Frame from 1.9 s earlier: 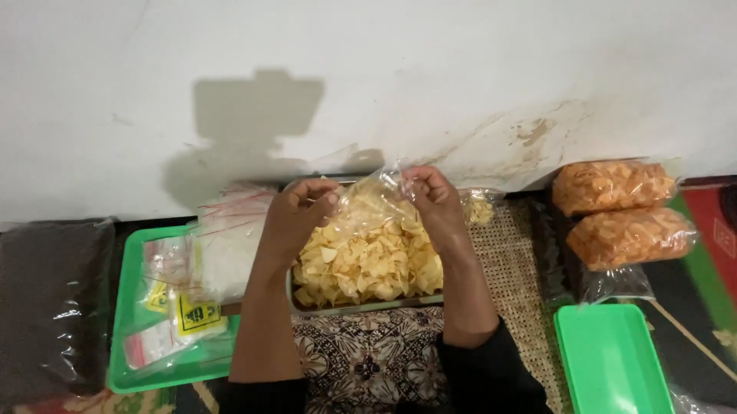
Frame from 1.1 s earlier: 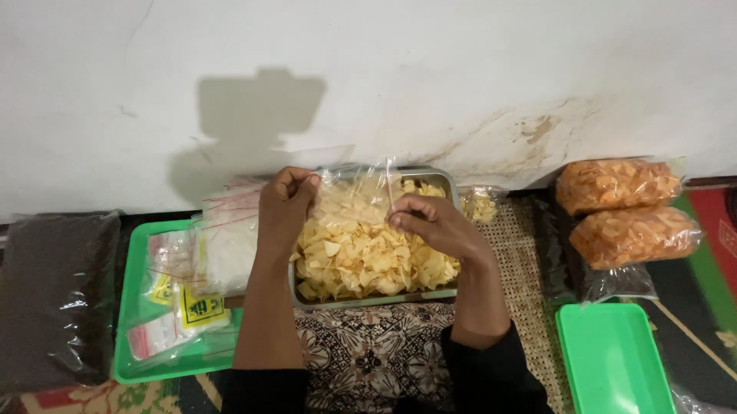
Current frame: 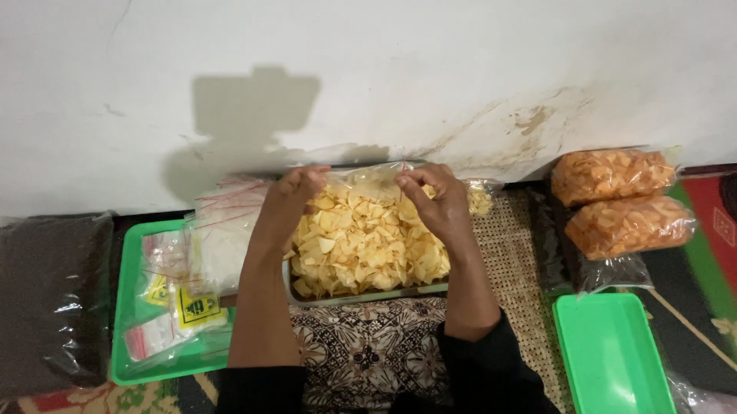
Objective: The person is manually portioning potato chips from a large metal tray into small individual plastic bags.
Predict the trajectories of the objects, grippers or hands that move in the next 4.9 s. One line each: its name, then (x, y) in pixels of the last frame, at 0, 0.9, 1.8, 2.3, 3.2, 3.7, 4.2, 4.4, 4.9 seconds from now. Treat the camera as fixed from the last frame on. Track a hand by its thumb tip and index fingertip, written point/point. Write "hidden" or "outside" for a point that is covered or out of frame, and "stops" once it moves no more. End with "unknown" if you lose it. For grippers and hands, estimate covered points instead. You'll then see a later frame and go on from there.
small clear zip bag with red seal: (364, 181) (360, 166) (372, 174) (366, 176) (365, 172) (369, 170) (366, 193) (367, 195) (376, 185)
left hand: (320, 178)/(323, 172) (324, 177)/(328, 182) (328, 183)/(325, 183) (336, 185)/(328, 165) (340, 194)/(333, 185) (338, 198)/(337, 189) (330, 179)/(328, 178) (324, 179)/(328, 188) (370, 200)/(381, 177)
right hand: (398, 185)/(399, 184) (404, 180)/(408, 158) (413, 177)/(415, 172) (412, 179)/(417, 181) (409, 187)/(407, 151) (417, 180)/(415, 148) (410, 190)/(406, 152) (413, 192)/(401, 163) (402, 188)/(394, 187)

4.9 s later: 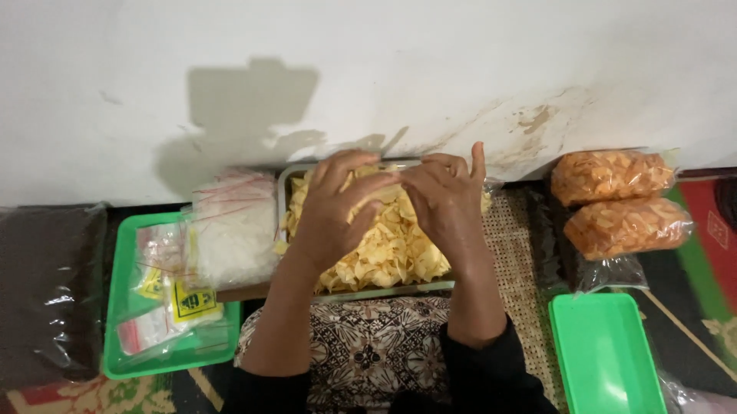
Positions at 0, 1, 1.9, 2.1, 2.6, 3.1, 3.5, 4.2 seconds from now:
small clear zip bag with red seal: (380, 176) (376, 187) (369, 198) (370, 197) (374, 199) (375, 200) (393, 198) (388, 190)
pale yellow potato chip: hidden hidden hidden hidden hidden (424, 227) (397, 201) hidden
left hand: (374, 192)/(386, 168) (369, 186)/(376, 179) (364, 196)/(363, 188) (363, 196)/(363, 186) (364, 204)/(368, 189) (361, 206)/(368, 191) (380, 203)/(387, 190) (378, 198)/(382, 183)
right hand: (406, 180)/(398, 179) (399, 194)/(385, 195) (465, 251)/(462, 245) (453, 269)/(452, 261) (438, 260)/(428, 241) (436, 233)/(434, 220) (423, 199)/(408, 190) (458, 229)/(457, 218)

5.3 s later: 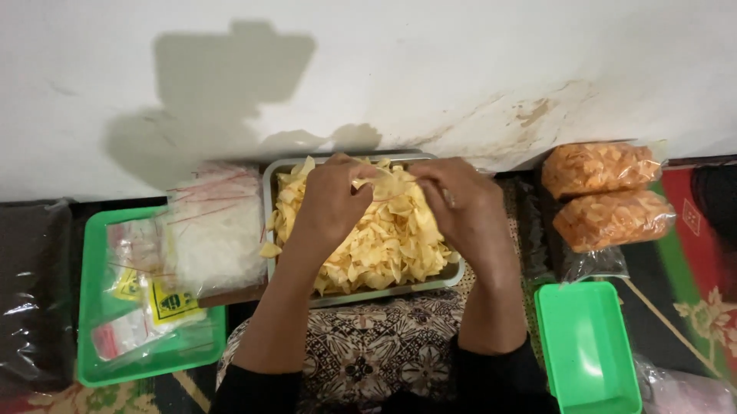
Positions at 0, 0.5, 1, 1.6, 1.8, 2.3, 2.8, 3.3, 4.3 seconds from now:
small clear zip bag with red seal: (383, 179) (362, 172) (371, 177) stops
left hand: (369, 183)/(377, 172) (350, 184)/(353, 166) (357, 182)/(360, 167) (357, 188)/(363, 171) (353, 189)/(362, 169) (348, 185)/(360, 164) (348, 186)/(359, 166) (346, 184)/(359, 164) (353, 187)/(361, 164)
right hand: (424, 181)/(412, 170) (407, 203)/(402, 193) (404, 207)/(402, 202) (381, 184)/(384, 183) (380, 185)/(379, 181) (433, 180)/(429, 178) (421, 196)/(420, 189) (399, 209)/(401, 188) (396, 180)/(395, 183)

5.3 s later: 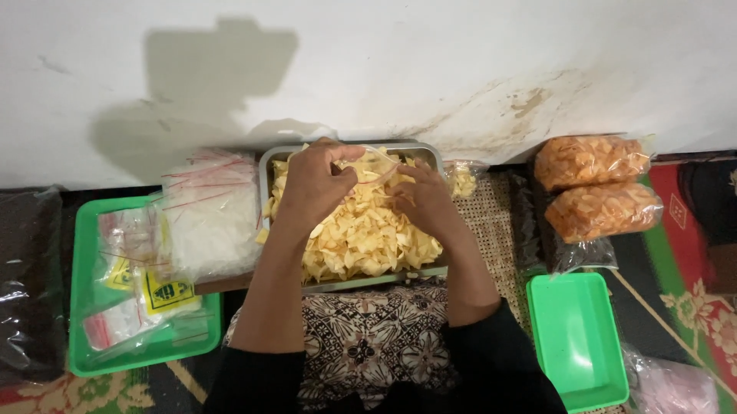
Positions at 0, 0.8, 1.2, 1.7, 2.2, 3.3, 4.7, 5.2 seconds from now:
right hand: (395, 205)/(392, 198) (397, 165)/(395, 170) (427, 169)/(417, 172) (388, 214)/(389, 204) (410, 201)/(411, 195) (424, 161)/(420, 167) (419, 178)/(416, 173) (382, 167)/(392, 169)

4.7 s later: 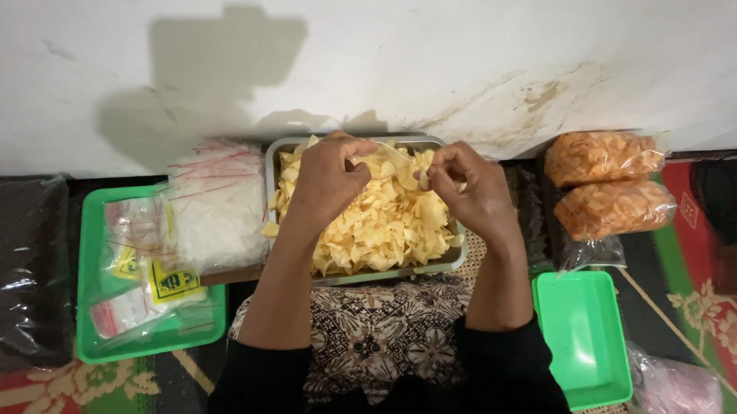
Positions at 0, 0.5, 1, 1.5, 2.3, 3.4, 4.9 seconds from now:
right hand: (429, 172)/(426, 167) (392, 160)/(403, 162) (402, 207)/(395, 199) (373, 245)/(368, 214) (400, 213)/(395, 204) (405, 155)/(402, 142) (429, 189)/(424, 181)

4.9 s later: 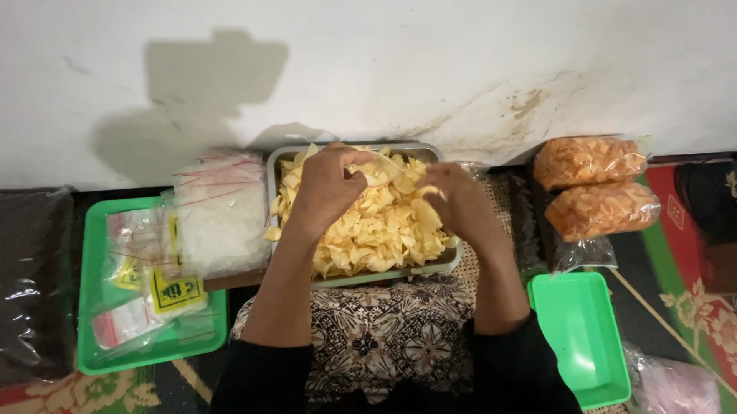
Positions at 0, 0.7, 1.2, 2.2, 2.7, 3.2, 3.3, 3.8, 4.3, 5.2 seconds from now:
right hand: (422, 191)/(417, 184) (427, 168)/(425, 163) (397, 169)/(387, 162) (423, 201)/(421, 195) (403, 167)/(403, 163) (442, 192)/(435, 188) (433, 205)/(428, 197) (431, 203)/(429, 200) (395, 167)/(390, 162) (426, 183)/(427, 174)

